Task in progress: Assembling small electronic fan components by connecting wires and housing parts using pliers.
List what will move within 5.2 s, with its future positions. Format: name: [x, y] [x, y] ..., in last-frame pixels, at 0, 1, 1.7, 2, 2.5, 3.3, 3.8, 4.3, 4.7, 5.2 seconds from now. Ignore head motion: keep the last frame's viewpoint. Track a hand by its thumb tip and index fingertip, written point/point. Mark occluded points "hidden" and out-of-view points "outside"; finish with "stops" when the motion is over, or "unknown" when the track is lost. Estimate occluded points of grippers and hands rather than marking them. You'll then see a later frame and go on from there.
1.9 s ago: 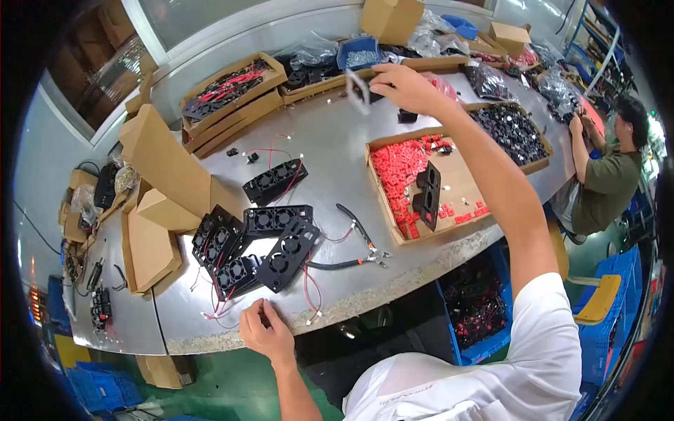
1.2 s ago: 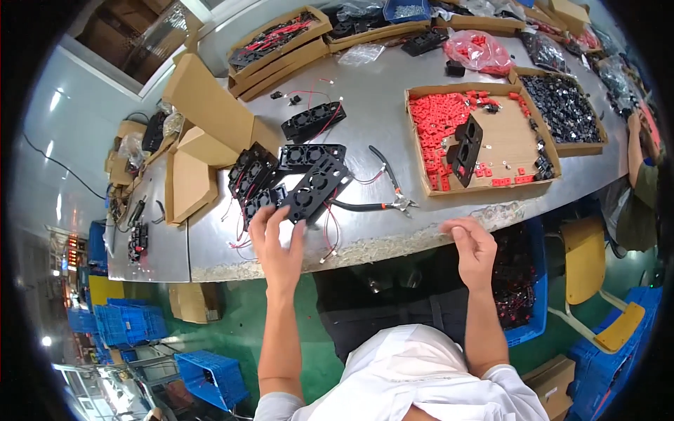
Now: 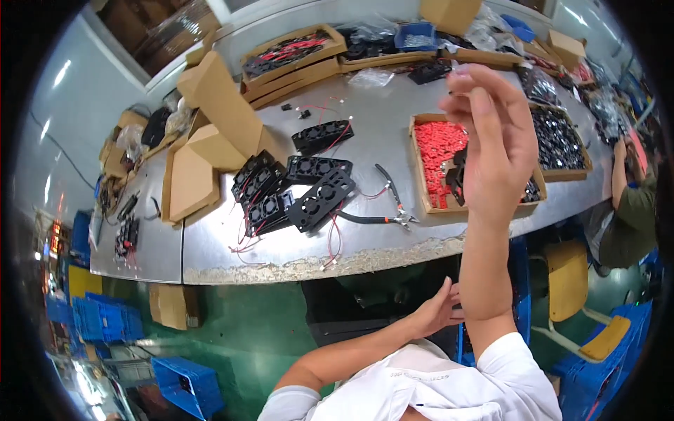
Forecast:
black socket panel with red switch: [457, 177] [504, 152] [444, 237] [445, 230] [445, 235] [445, 229] [447, 237] [446, 237] [445, 232] [470, 176]
left hand: [451, 276]/[474, 286] [426, 300]/[435, 284] [412, 209]/[413, 195] [423, 232]/[410, 193] [431, 263]/[415, 199] [415, 229]/[420, 219] [420, 228]/[425, 209] [438, 263]/[426, 205] [433, 257]/[411, 198] [395, 239]/[393, 221]
right hand: [477, 97]/[472, 71] [523, 170]/[519, 165] [484, 237]/[477, 220] [477, 254]/[474, 228] [474, 253]/[483, 211] [478, 236]/[473, 230] [486, 244]/[482, 229] [488, 235]/[475, 220] [482, 228]/[475, 212] [503, 180]/[499, 165]

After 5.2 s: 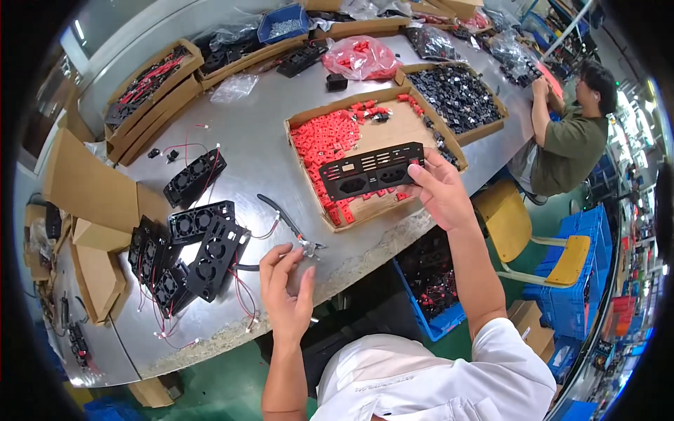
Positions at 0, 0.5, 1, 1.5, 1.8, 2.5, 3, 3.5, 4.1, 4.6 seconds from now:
black socket panel with red switch: [373, 172] [389, 161] [424, 79] [318, 262] [309, 267] [309, 279] [310, 283] [377, 269] [409, 180] [421, 59]
left hand: [309, 271]/[299, 253] [304, 269]/[299, 256] [294, 272]/[283, 254] [322, 283]/[280, 239] [299, 274]/[289, 257] [289, 273]/[279, 243] [284, 266]/[275, 235] [346, 278]/[317, 248] [311, 274]/[296, 249] [301, 271]/[298, 256]
right hand: [414, 167]/[405, 149] [420, 154]/[411, 139] [453, 93]/[449, 84] [358, 243]/[347, 220] [377, 238]/[374, 204] [356, 282]/[350, 275] [342, 282]/[334, 284] [383, 265]/[374, 244] [432, 172]/[425, 153] [440, 66]/[438, 67]

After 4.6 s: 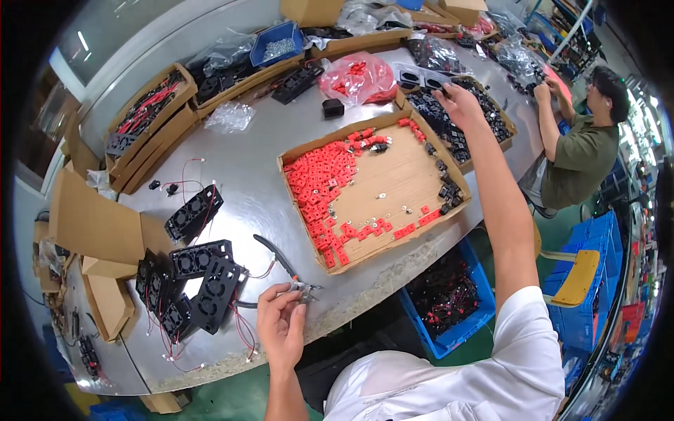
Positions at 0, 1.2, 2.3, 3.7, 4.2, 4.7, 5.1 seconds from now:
black socket panel with red switch: [421, 79] [424, 108] stops
black dual-fan panel with wires: [216, 294] [216, 294] [216, 294] [218, 287] [187, 292] [229, 341] [230, 351]
red terminal block with metal tab: hidden hidden hidden [343, 281] [323, 302] [301, 323] [291, 288]
left hand: [298, 308]/[295, 295] [302, 302]/[301, 294] [415, 313]/[443, 319] [233, 299]/[197, 268] [206, 301]/[181, 282] [236, 337]/[230, 321] [232, 348]/[224, 329]
right hand: [442, 84]/[441, 85] [357, 163]/[354, 149] [388, 181]/[389, 170] [346, 281]/[335, 271] [293, 304]/[286, 297] [306, 325]/[294, 315] [302, 305]/[293, 298]

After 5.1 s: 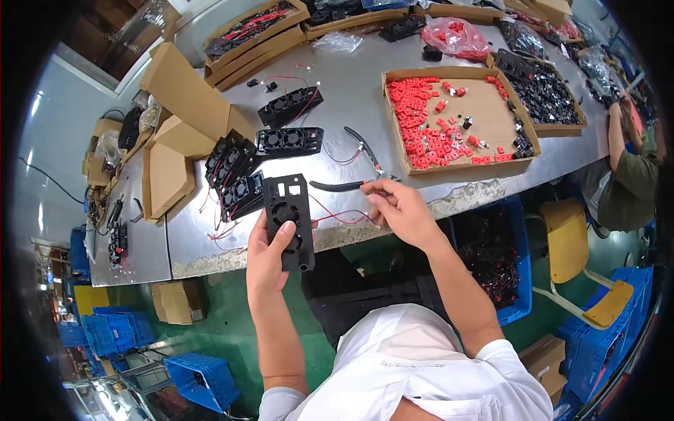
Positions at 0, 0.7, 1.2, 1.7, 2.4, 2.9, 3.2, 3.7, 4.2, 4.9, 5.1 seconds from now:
black dual-fan panel with wires: [289, 222] [330, 229] [318, 232] [317, 220] [329, 225] [344, 234] [346, 241] [339, 222] [335, 217] [334, 212] [332, 212]
red terminal block with metal tab: [366, 186] hidden hidden hidden [378, 207] [367, 213] [357, 211] [356, 210] [350, 213] [350, 199] [350, 198]
left hand: [291, 221]/[289, 204] [331, 234]/[324, 202] [303, 221]/[311, 202] [330, 234]/[321, 197] [349, 251]/[324, 193] [340, 246]/[331, 206] [334, 246]/[339, 211] [353, 249]/[336, 201] [344, 239]/[332, 196] [341, 231]/[333, 194] [341, 232]/[334, 194]
right hand: [372, 204]/[365, 197] [380, 216]/[374, 208] [368, 179]/[363, 170] [378, 206]/[367, 202] [376, 207]/[360, 195] [370, 221]/[363, 196] [362, 221]/[359, 201] [362, 225]/[362, 200] [364, 221]/[355, 199] [357, 202]/[352, 192] [357, 203]/[355, 192]

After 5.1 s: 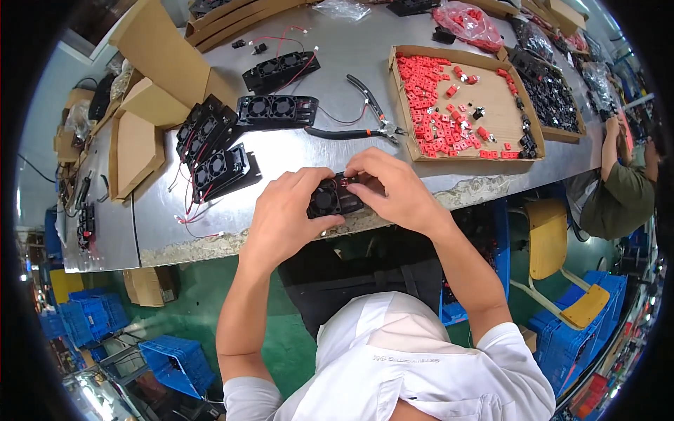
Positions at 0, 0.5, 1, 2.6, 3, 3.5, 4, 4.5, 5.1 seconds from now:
small red square terminal cap: hidden hidden hidden hidden hidden [376, 185] [371, 176] [349, 183] [349, 184]
right hand: [354, 188]/[354, 176] [371, 176]/[366, 167] [356, 192]/[352, 179] [437, 127]/[428, 118] [382, 190]/[377, 181] [383, 194]/[378, 172] [377, 182]/[375, 172] [358, 189]/[355, 174] [358, 90]/[366, 80]

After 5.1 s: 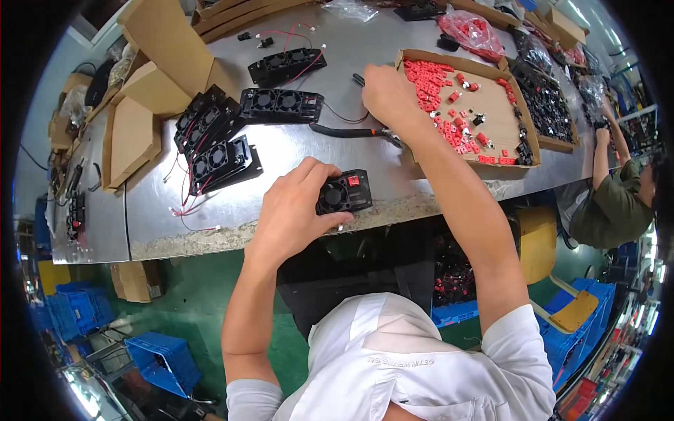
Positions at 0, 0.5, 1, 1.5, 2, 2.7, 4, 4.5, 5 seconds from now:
black dual-fan panel with wires: [336, 195] [337, 194] [339, 192] [335, 192] [335, 191] [334, 192] [347, 187] stops
black-handled pliers: [369, 122] [354, 140] [381, 79] [451, 137] [459, 165] [464, 169] [410, 140] [403, 142] [401, 139]
cardboard tray of red terminals: [467, 111] [467, 111] [467, 111] [467, 111] [468, 115] [447, 83] stops
left hand: [347, 217]/[335, 176] [346, 213]/[333, 172] [345, 217]/[335, 174] [343, 217]/[332, 173] [342, 216]/[329, 173] [342, 216]/[330, 173] [355, 210]/[348, 165] stops
right hand: [364, 90]/[373, 80] [343, 123]/[324, 87] [376, 89]/[366, 78] [476, 106]/[448, 78] [441, 169]/[462, 141] [429, 177]/[452, 136] [483, 98]/[403, 106] [474, 103]/[390, 111] [467, 100]/[382, 112]

